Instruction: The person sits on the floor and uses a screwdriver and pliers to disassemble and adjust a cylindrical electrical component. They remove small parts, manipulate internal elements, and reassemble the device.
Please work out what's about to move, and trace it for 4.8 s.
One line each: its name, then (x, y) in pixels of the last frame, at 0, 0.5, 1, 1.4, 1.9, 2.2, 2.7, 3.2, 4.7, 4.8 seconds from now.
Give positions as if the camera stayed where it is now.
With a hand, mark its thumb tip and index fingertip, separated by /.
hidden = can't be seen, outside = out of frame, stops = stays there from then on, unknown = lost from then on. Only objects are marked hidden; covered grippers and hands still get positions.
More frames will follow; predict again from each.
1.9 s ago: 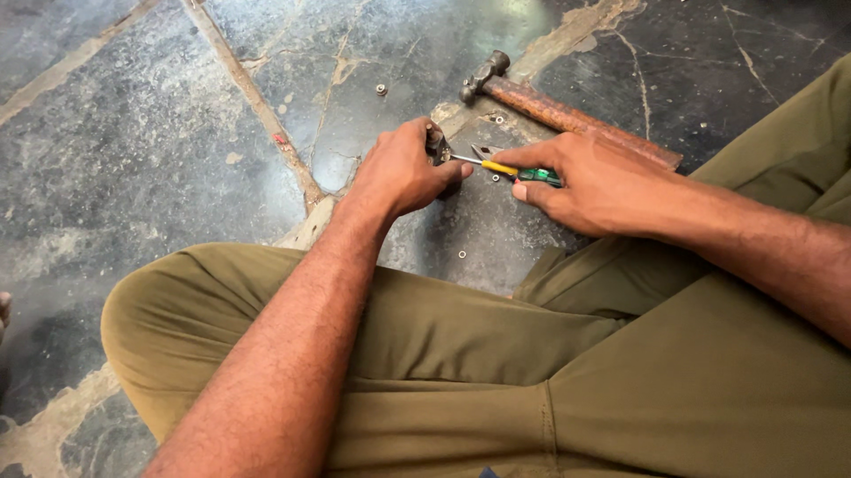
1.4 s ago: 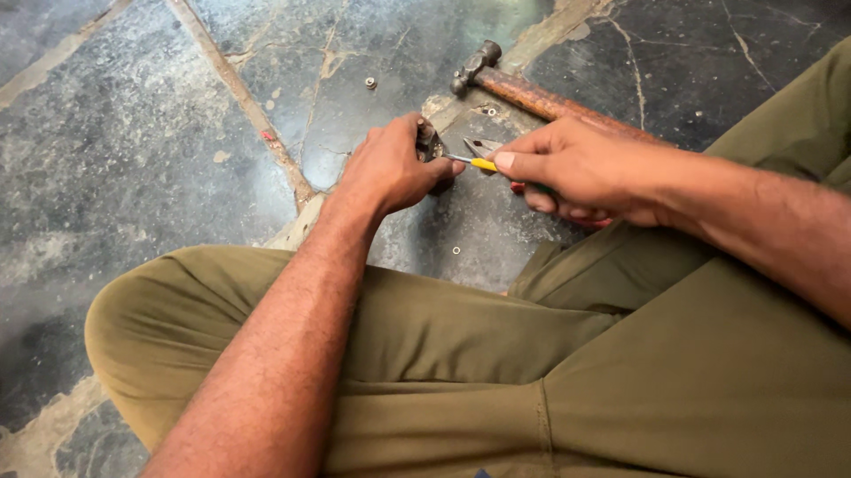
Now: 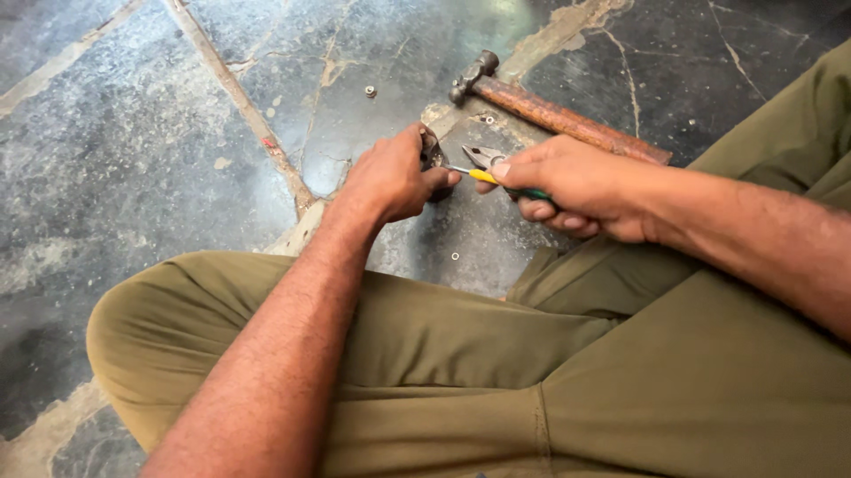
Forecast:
green and yellow screwdriver: (496, 181) (496, 183) (503, 185) (504, 153) (493, 106) (469, 114) (479, 127) (487, 135) (449, 116) (446, 118)
cylindrical metal solenoid: (435, 167) (436, 166) (433, 172) (428, 162) (353, 105) (383, 115) (382, 110) (393, 114) (419, 134) (418, 137)
left hand: (455, 180)/(423, 151) (459, 184)/(431, 151) (452, 201)/(420, 152) (446, 146)/(417, 141) (368, 57)/(357, 66) (427, 88)/(395, 76) (438, 95)/(395, 69) (447, 119)/(415, 99) (452, 121)/(430, 117) (447, 113)/(431, 114)
right hand: (503, 173)/(489, 195) (501, 196)/(491, 182) (495, 208)/(480, 168) (497, 173)/(500, 147) (491, 127)/(479, 74) (479, 150)/(452, 98) (484, 147)/(453, 108) (500, 143)/(468, 124) (526, 177)/(469, 119) (512, 170)/(464, 121)

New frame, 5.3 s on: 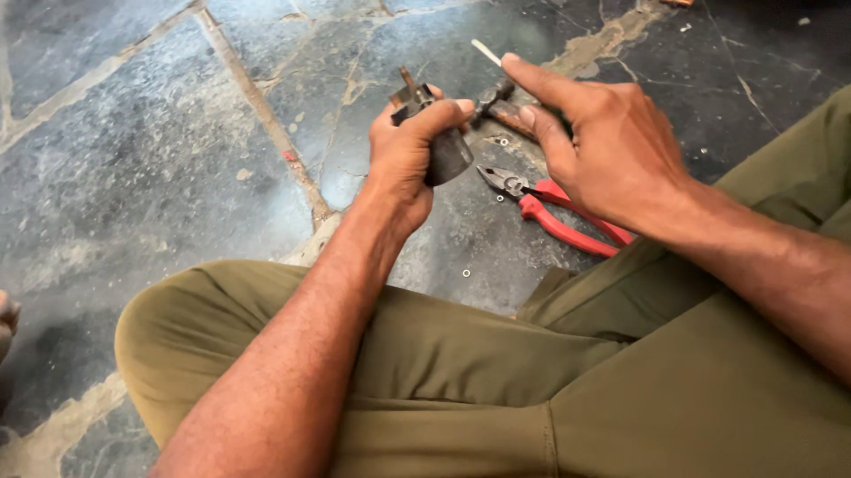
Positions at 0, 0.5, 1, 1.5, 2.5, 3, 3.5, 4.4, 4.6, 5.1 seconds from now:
green and yellow screwdriver: (495, 58) (538, 107) (533, 122) (515, 147) (408, 65) (437, 84) (319, 55) (440, 142) (440, 154) (437, 153)
cylindrical metal solenoid: (436, 138) (441, 165) (452, 204) (444, 208) stops
red-handled pliers: (543, 200) (543, 200) (543, 200) (543, 200) (542, 196) (531, 180) (557, 147) (556, 134) (556, 136) (545, 136)
left hand: (464, 105)/(444, 97) (483, 146)/(457, 133) (482, 197)/(462, 163) (428, 101)/(424, 111) (421, 58)/(414, 55) (461, 99)/(441, 83) (322, 26)/(345, 38) (448, 172)/(460, 157) (444, 182)/(464, 171) (440, 182)/(464, 172)
right hand: (528, 115)/(513, 62) (523, 126)/(515, 104) (522, 142)/(521, 118) (523, 162)/(516, 135) (547, 257)/(539, 171) (528, 216)/(537, 139) (546, 132)/(545, 153) (540, 128)/(539, 139) (539, 129)/(540, 138) (529, 157)/(526, 148)

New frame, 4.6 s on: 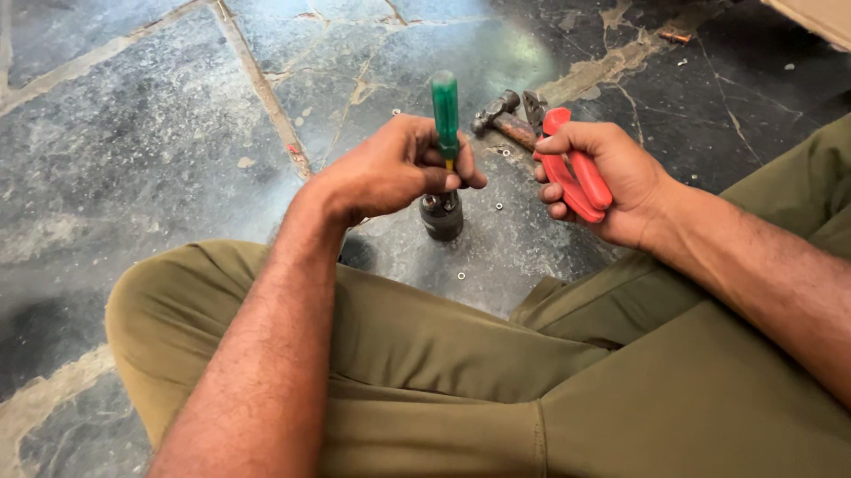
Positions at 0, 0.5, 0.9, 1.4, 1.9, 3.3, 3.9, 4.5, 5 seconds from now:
green and yellow screwdriver: (449, 157) (447, 156) (443, 157) (441, 157) (440, 139) (534, 102) (526, 110) (502, 145) (500, 155)
red-handled pliers: (561, 151) (553, 149) (545, 66) (546, 80) (546, 91) (556, 202) stops
left hand: (451, 185)/(471, 176) (446, 184)/(471, 177) (443, 183)/(466, 179) (449, 175)/(467, 181) (451, 165)/(464, 150) (468, 223)/(455, 182) (469, 199)/(441, 162) (435, 215)/(437, 165) (455, 211)/(438, 171)
right hand: (545, 143)/(544, 152) (535, 168)/(532, 160) (547, 138)/outside (544, 143)/(494, 39) (539, 157)/(539, 40) (581, 84)/(576, 97) (574, 93)/(567, 107) (520, 132)/(514, 133) (514, 129)/(515, 135)

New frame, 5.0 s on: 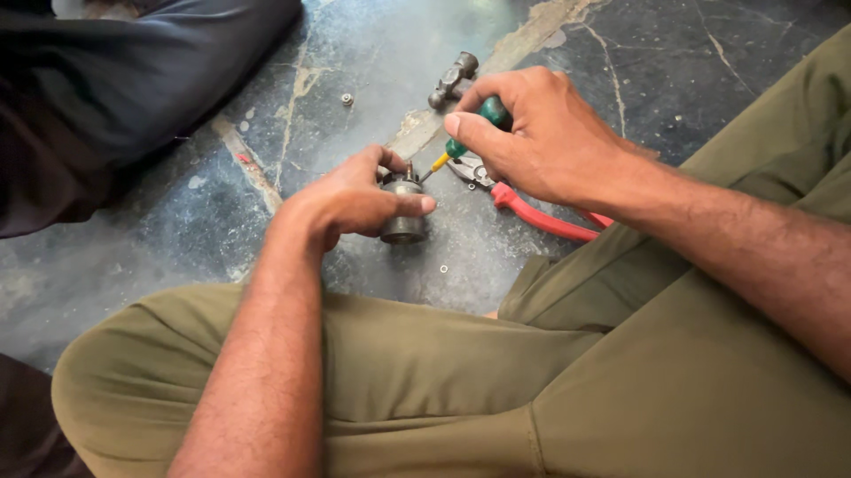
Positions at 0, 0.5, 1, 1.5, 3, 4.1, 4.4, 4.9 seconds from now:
green and yellow screwdriver: (448, 154) (451, 155) (448, 162) (442, 166) (374, 122) (376, 133) (382, 134) (385, 133)
left hand: (421, 214)/(400, 172) (401, 222)/(410, 177) (401, 224)/(411, 177) (404, 218)/(410, 176) (396, 140)/(391, 135) (399, 153)/(394, 147) stops
right hand: (456, 125)/(462, 128) (457, 124)/(465, 131) (452, 129)/(461, 137) (439, 134)/(455, 135) (459, 214)/(427, 169) (463, 228)/(432, 173) (465, 227)/(436, 173) (525, 244)/(526, 162)

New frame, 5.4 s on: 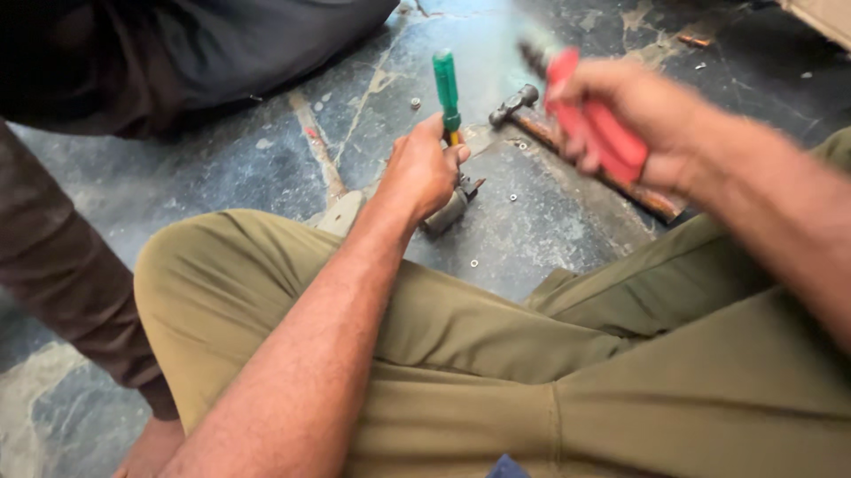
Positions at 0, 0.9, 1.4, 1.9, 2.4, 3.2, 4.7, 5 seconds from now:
green and yellow screwdriver: (452, 129) (450, 129) (434, 124) (469, 139) (584, 97) (548, 150) (486, 122) (490, 122)
cylindrical metal solenoid: (448, 210) (448, 210) (448, 210) (448, 210) (427, 191) (485, 203) (475, 208) (475, 208)
red-handled pliers: (581, 104) (506, 72) (553, 181) (558, 199) (558, 199) (558, 199) (565, 192) (563, 193)
wooden-handled ball-peen hammer: (572, 150) (572, 150) (572, 150) (572, 150) (572, 150) (543, 151) (560, 149) (560, 149)
left hand: (464, 148)/(454, 143) (457, 151)/(450, 139) (447, 144)/(440, 138) (475, 166)/(467, 156) (427, 226)/(406, 185) (475, 243)/(463, 171) (509, 116)/(503, 106) (512, 121)/(506, 110)
right hand: (556, 90)/(556, 109) (511, 134)/(499, 41) (549, 224)/(551, 153) (477, 113)/(473, 85) (553, 137)/(587, 96) (551, 173)/(508, 151) (568, 220)/(564, 166) (566, 220)/(562, 165)

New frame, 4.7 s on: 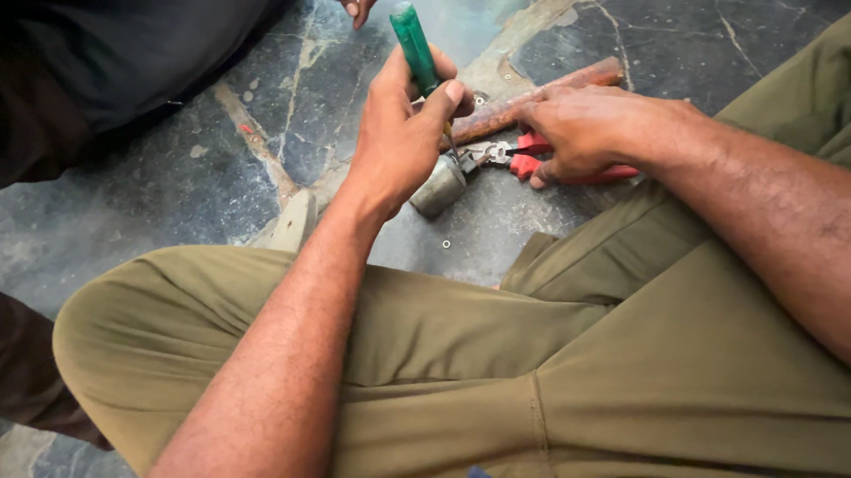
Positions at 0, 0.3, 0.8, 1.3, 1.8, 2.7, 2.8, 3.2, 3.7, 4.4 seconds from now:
green and yellow screwdriver: (432, 96) (436, 95) (432, 100) (423, 99) (423, 101) (469, 140) (473, 144) (483, 108) (467, 97) (444, 76)
cylindrical metal solenoid: (440, 186) (440, 186) (440, 186) (440, 186) (440, 186) (440, 186) (455, 209) (452, 179) (438, 169) (437, 181)
red-handled pliers: (535, 157) (533, 157) (531, 160) (527, 146) (561, 100) (490, 29) (494, 35) (536, 7) (530, 16) (498, 38)
left hand: (455, 86)/(448, 75) (459, 90)/(451, 79) (457, 71)/(450, 81) (449, 79)/(438, 90) (443, 80)/(435, 91) (500, 173)/(481, 97) (479, 230)/(467, 115) (445, 195)/(432, 138) (437, 178)/(428, 143) (470, 88)/(464, 54)
right hand: (540, 186)/(529, 129) (538, 187)/(527, 128) (552, 204)/(517, 119) (540, 178)/(518, 121) (579, 135)/(571, 69) (460, 87)/(472, 9) (462, 88)/(477, 6) (494, 59)/outside (488, 56)/(509, 21) (465, 67)/(474, 30)

